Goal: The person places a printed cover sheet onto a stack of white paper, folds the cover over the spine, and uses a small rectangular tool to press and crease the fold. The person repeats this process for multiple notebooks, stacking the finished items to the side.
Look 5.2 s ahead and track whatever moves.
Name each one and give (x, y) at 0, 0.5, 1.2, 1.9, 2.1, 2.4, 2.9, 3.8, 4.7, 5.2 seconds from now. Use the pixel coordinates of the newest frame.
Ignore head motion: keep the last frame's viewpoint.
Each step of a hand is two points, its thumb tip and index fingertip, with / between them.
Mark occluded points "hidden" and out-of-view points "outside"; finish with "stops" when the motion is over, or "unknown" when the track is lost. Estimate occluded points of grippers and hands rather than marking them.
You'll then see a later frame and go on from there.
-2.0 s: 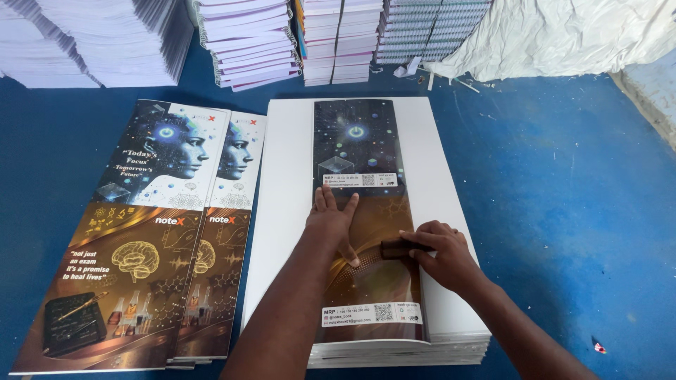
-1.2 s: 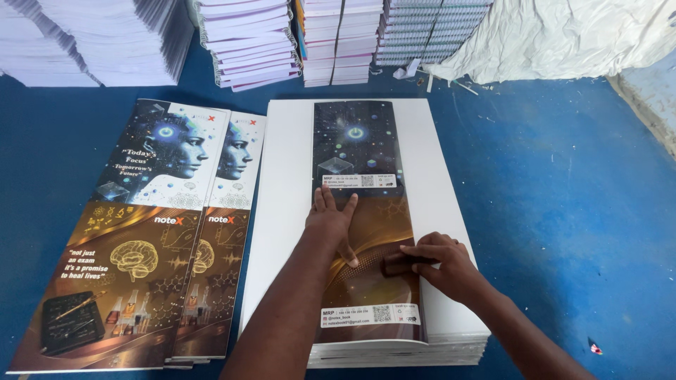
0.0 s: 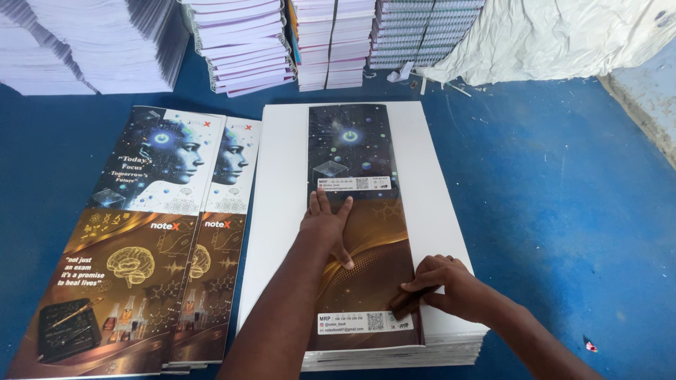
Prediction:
dark brown rectangular creasing tool: (413, 299) (415, 313) (421, 327) (447, 254) (464, 243) (464, 237) (472, 233) hidden (480, 262) (480, 262)
right hand: (421, 305)/(399, 288) (421, 313)/(402, 302) (432, 329)/(410, 317) (448, 251)/(444, 246) (464, 236)/(461, 226) (462, 229)/(461, 215) (475, 226)/(474, 211) (428, 234)/(435, 218) (411, 237)/(406, 237) (411, 233)/(408, 236)

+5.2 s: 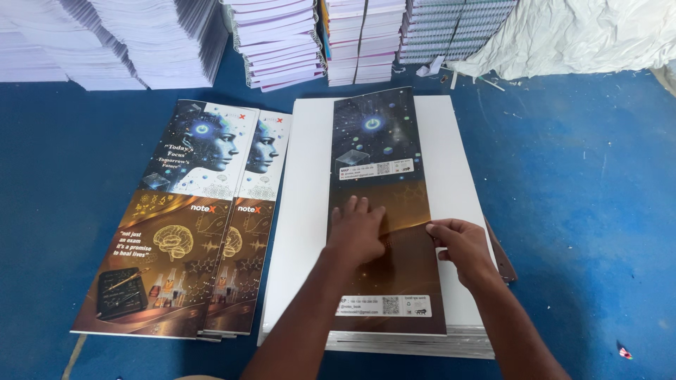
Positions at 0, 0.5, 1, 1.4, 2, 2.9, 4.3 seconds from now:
folded blue and brown printed notebook cover: (380, 196) (373, 194) (371, 191) (362, 189) (333, 178) (269, 183) (183, 197)
left hand: (374, 247)/(379, 207) (440, 225)/(388, 186) (416, 218)/(382, 181) (402, 210)/(377, 184) (342, 200)/(337, 174) (238, 201)/(237, 151) (147, 238)/(145, 210)
right hand: (432, 226)/(429, 229) (432, 215)/(413, 210) (423, 233)/(408, 218) (405, 247)/(405, 229) stops

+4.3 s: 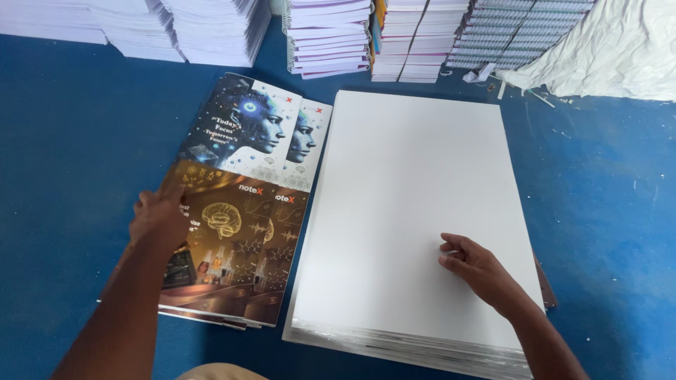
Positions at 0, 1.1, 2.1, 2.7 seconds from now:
folded blue and brown printed notebook cover: (222, 176) (222, 178) (230, 174) (242, 176)
left hand: (181, 214)/(181, 185) (200, 216)/(174, 198) (260, 191)/(236, 180) (340, 240)/(332, 224)

